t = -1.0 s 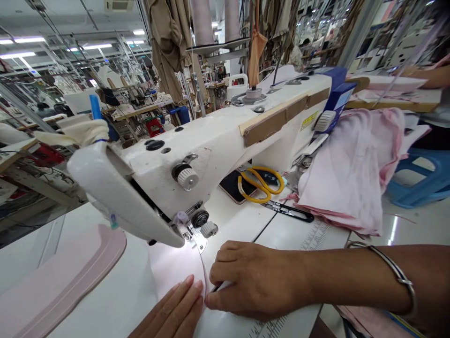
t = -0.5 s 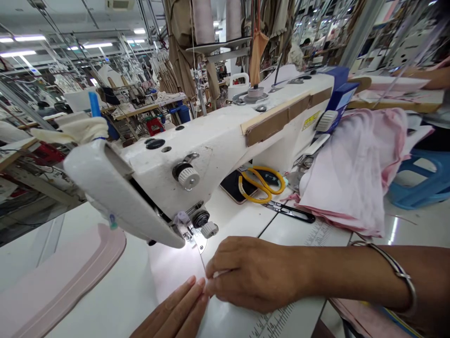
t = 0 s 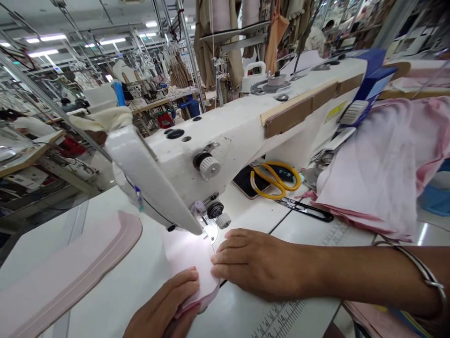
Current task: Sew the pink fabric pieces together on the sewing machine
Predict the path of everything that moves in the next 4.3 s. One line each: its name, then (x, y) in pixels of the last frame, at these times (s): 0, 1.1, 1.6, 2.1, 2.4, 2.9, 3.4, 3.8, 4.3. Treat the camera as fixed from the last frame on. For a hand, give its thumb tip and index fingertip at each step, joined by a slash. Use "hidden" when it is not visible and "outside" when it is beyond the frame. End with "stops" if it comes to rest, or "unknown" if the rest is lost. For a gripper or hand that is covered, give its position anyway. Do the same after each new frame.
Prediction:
pink fabric piece: (188, 258) (185, 253) (167, 232) (162, 225) stops
right hand: (228, 277)/(215, 278) (230, 278)/(223, 280) (218, 261)/(211, 261) (220, 250)/(207, 249) (211, 273)/(208, 273) (206, 284)/(201, 281) (208, 276)/(199, 274) (213, 274)/(204, 268) (216, 276)/(202, 265)

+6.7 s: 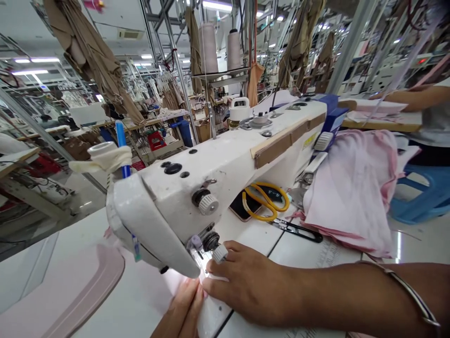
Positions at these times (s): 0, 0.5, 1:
pink fabric piece: (155, 277) (144, 264) (142, 249)
right hand: (217, 293)/(211, 290) (216, 282)/(212, 279) (214, 284)/(207, 282)

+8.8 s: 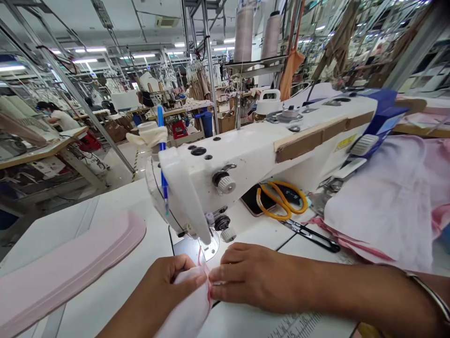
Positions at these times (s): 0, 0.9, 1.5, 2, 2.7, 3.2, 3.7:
pink fabric piece: (188, 308) (191, 302) (191, 304) (190, 303) (193, 299) (195, 280) (193, 277)
left hand: (207, 269)/(195, 287) (205, 269)/(189, 280) (208, 270)/(188, 280) (205, 263)/(189, 279) (190, 263)/(183, 278) unknown
right hand: (224, 298)/(211, 293) (225, 297)/(216, 296) (222, 288)/(211, 284) (223, 293)/(211, 289) (224, 293)/(211, 292) (231, 277)/(215, 281) (232, 255)/(214, 264)

